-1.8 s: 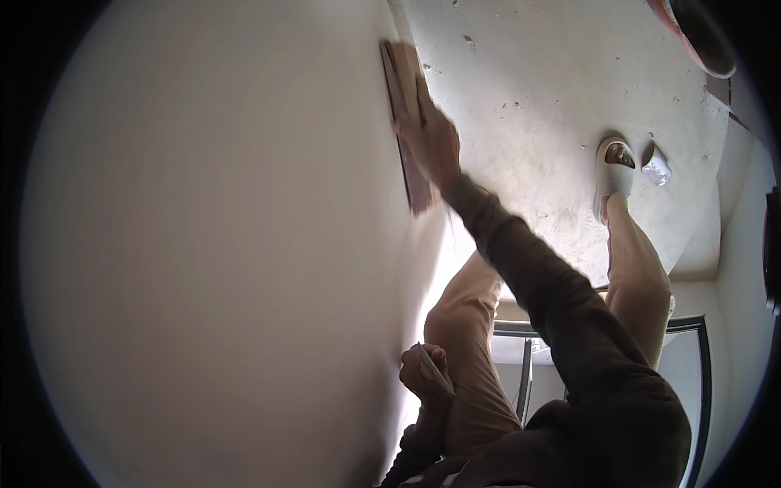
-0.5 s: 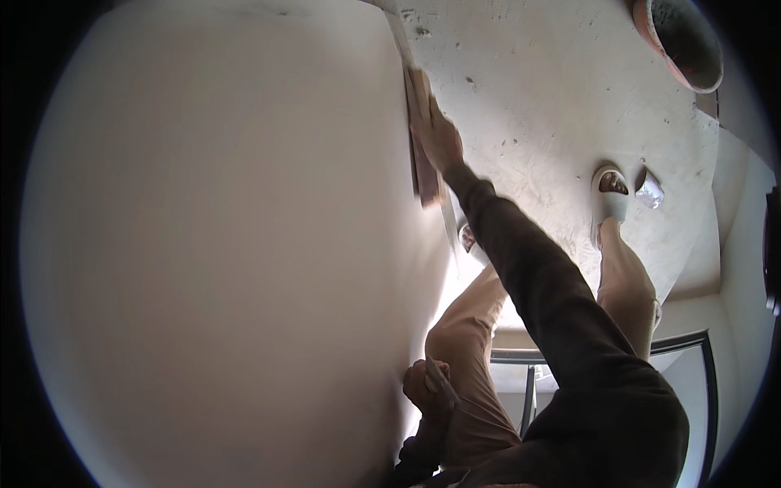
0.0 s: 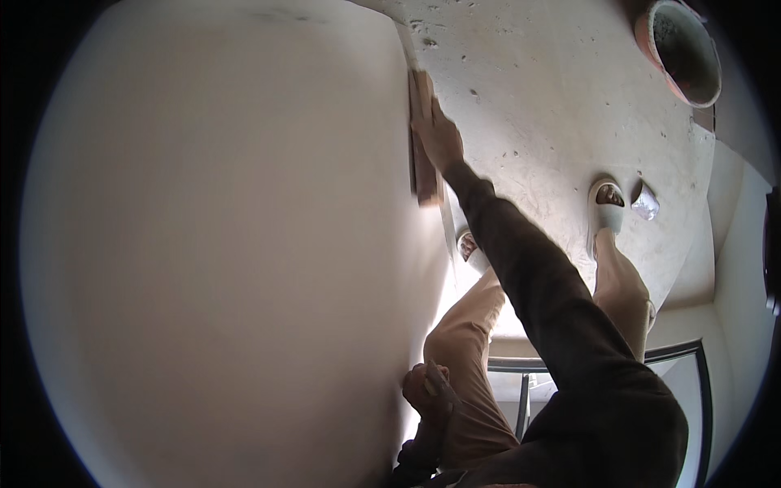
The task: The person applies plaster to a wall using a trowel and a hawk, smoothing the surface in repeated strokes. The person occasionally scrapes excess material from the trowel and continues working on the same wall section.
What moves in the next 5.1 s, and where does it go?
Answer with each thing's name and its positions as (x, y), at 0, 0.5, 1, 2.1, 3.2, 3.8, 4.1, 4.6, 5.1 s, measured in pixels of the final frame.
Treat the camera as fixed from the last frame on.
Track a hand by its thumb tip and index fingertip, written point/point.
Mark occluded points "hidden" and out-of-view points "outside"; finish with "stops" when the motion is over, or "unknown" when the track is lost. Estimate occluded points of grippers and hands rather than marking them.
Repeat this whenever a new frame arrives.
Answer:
long wooden sanding block: (425, 138) (427, 138) (433, 144) (427, 167) (405, 153) (368, 87) (387, 145) (371, 135) (379, 124)
metal putty knife: (437, 383) (438, 384) (442, 384) (440, 381) (438, 385) (440, 371) stops
right hand: (410, 122)/(434, 96) (409, 119)/(432, 91) (417, 125)/(437, 104) (415, 155)/(438, 125) (387, 145)/(414, 105) (352, 92)/(380, 33) (375, 145)/(398, 86) (361, 141)/(384, 74) (363, 125)/(388, 68)

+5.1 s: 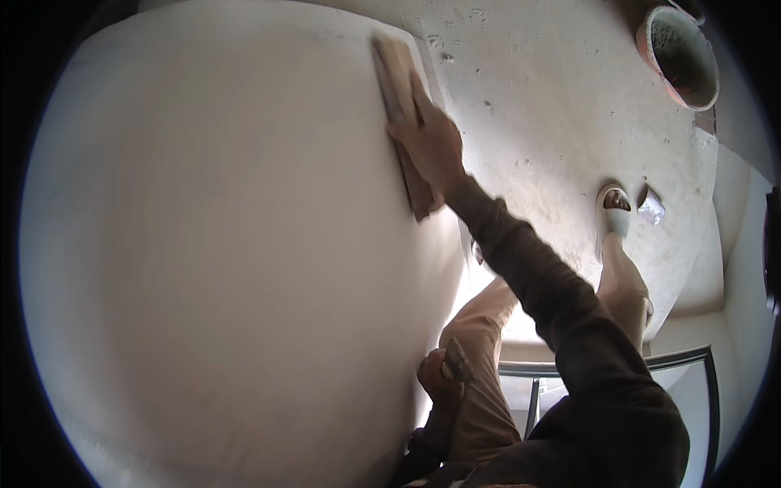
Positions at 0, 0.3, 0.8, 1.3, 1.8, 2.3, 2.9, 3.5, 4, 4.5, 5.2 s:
long wooden sanding block: (408, 127) (438, 114) (447, 159) (456, 179) (457, 187) (457, 190) (534, 228) (462, 219) (481, 254) (480, 258) (500, 204)
metal putty knife: (455, 362) (453, 361) (451, 362) (452, 360) (454, 364) (458, 362) (481, 356) (490, 406) (492, 392) (491, 390) (495, 387)
left hand: (450, 350)/(451, 359) (448, 349)/(452, 359) (462, 348)/(451, 356) (462, 344)/(453, 354) (463, 344)/(455, 355) (466, 344)/(455, 354) (485, 354)/(481, 358) (499, 394)/(492, 401) (500, 382)/(491, 388) (500, 379)/(491, 386) (504, 374)/(495, 382)
right hand: (393, 127)/(417, 76) (423, 99)/(449, 71) (436, 149)/(460, 120) (448, 170)/(471, 144) (447, 177)/(471, 154) (447, 177)/(471, 155) (533, 216)/(548, 199) (454, 237)/(479, 189) (477, 244)/(494, 219) (477, 250)/(496, 223) (495, 203)/(513, 175)

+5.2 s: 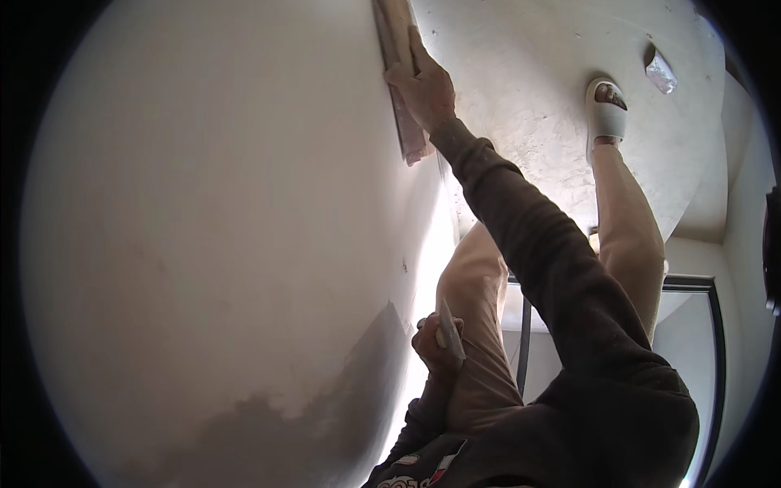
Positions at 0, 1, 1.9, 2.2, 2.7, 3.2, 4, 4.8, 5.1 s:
long wooden sanding block: (404, 76) (357, 86) (439, 177) (432, 100) (438, 110) (443, 125) (459, 192) (442, 140) (448, 184)
metal putty knife: (448, 333) (452, 327) (478, 326) stops
left hand: (456, 316)/(451, 324) (463, 313)/(457, 318) (486, 312)/(479, 317) (489, 309)/(480, 313) stops
right hand: (389, 75)/(417, 36) (344, 96)/(372, 16) (430, 172)/(452, 137) (419, 98)/(443, 63) (427, 105)/(451, 73) (434, 120)/(458, 86) (450, 177)/(469, 150) (431, 142)/(456, 93) (442, 185)/(463, 146)

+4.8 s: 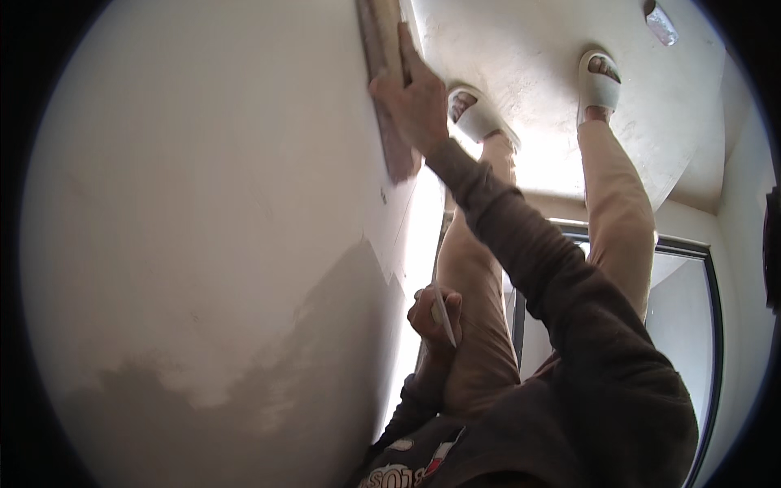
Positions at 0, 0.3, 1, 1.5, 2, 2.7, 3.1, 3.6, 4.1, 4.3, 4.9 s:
long wooden sanding block: (390, 83) (403, 137) (383, 89) (399, 109) (385, 123) (389, 117) (391, 154) (422, 171) (424, 151) (409, 107) (407, 72)
right hand: (374, 85)/(406, 31) (393, 137)/(421, 94) (368, 95)/(402, 44) (389, 103)/(416, 67) (370, 120)/(403, 64) (376, 118)/(408, 66) (379, 150)/(410, 103) (413, 152)/(432, 134) (412, 137)/(439, 110) (395, 98)/(422, 61) (393, 60)/(420, 30)

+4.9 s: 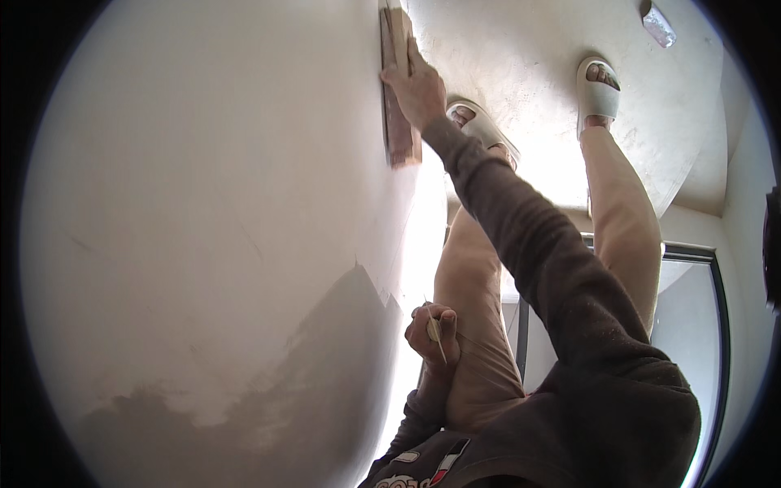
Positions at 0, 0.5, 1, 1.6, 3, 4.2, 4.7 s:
long wooden sanding block: (400, 87) (426, 103) (529, 127) (513, 132) (532, 110) (552, 117) (576, 108)
metal putty knife: (433, 329) (441, 303) (433, 169) (436, 127) (466, 84) (466, 74) (472, 56)
left hand: (449, 308)/(446, 314) (456, 286)/(455, 295) (459, 156)/(464, 137) (461, 115)/(479, 114) (258, 63)/(229, 16) unknown
right hand: (386, 73)/(413, 44) (425, 106)/(429, 63) (555, 106)/(502, 120) (542, 114)/(504, 125) (579, 99)/(492, 98) (607, 104)/(521, 104) (622, 109)/(520, 43)

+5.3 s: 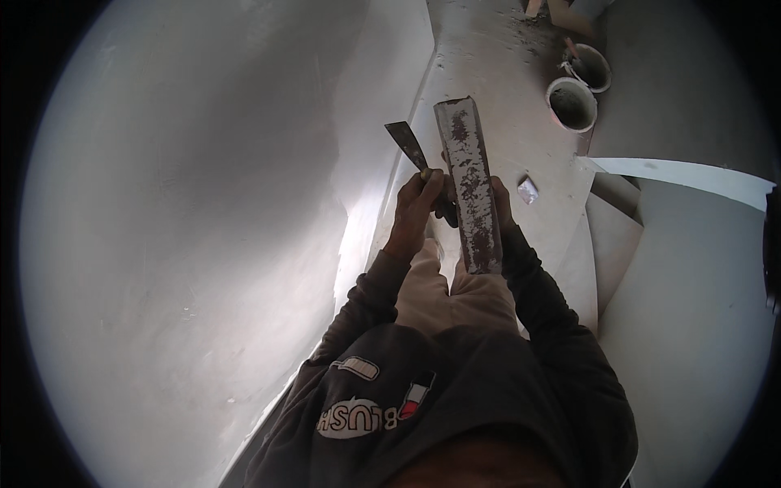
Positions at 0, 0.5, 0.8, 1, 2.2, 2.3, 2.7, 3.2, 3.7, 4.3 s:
long wooden sanding block: (471, 184) (484, 182) (479, 167) (487, 176) (515, 165) (514, 163) (515, 168) (481, 167) (484, 175) (483, 187)
metal putty knife: (422, 167) (401, 168) (429, 205) (462, 205) (500, 184) (509, 185) (515, 184) (495, 173) (515, 166) (509, 161)
left hand: (435, 175)/(447, 180) (404, 184)/(409, 186) (430, 204)/(437, 206) (466, 202)/(471, 206) (501, 193)/(516, 186) (508, 196)/(520, 189) (515, 196)/(526, 197) (504, 187)/(497, 184) (493, 193)/(493, 189) (485, 196)/(487, 194)
right hand: (498, 174)/(453, 186) (497, 180)/(470, 180) (483, 190)/(487, 137) (499, 201)/(489, 156) (533, 152)/(499, 158) (534, 150)/(493, 152) (525, 147)/(488, 150) (490, 234)/(514, 168) (522, 210)/(515, 170) (536, 187)/(527, 165)

